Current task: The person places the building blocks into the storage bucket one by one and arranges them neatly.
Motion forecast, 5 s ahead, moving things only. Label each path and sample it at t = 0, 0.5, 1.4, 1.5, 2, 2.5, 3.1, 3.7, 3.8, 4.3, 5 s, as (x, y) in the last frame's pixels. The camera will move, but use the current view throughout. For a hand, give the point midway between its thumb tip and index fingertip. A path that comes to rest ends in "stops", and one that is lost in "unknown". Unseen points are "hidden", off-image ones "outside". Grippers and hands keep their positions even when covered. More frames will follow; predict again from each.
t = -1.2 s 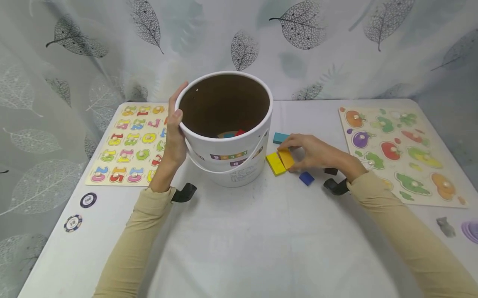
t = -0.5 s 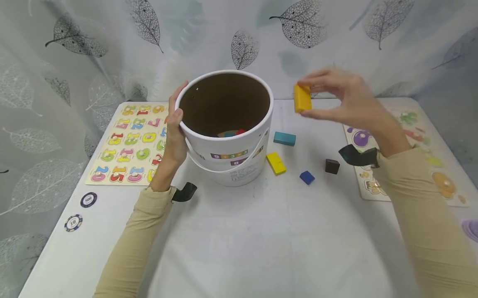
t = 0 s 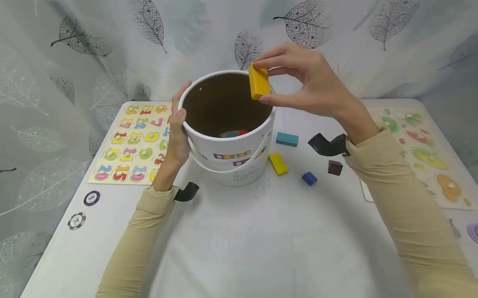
teal rectangular block: (287, 139) (287, 139) (287, 139) (287, 139) (286, 140) (293, 92) (247, 88) hidden hidden hidden hidden
right hand: (264, 85) (261, 91) (291, 130) (291, 134) (289, 140) (298, 97) (255, 91) (272, 108) (279, 113) (283, 162) (285, 162)

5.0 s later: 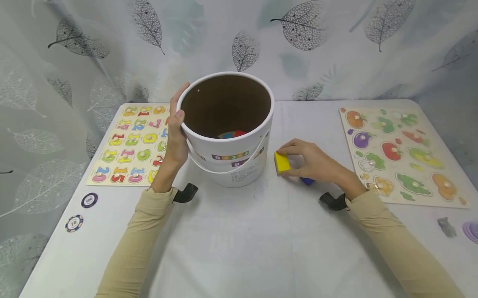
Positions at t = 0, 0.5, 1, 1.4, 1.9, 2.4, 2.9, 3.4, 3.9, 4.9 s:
bright yellow rectangular block: (282, 162) (298, 87) (248, 100) hidden hidden hidden hidden hidden hidden hidden
small blue cube block: (307, 180) (307, 180) (307, 180) (307, 180) (307, 179) (302, 157) (250, 87) hidden hidden hidden
right hand: (283, 163) (299, 97) (254, 94) (289, 123) (309, 182) (307, 159) (257, 92) (297, 108) (334, 165) unknown

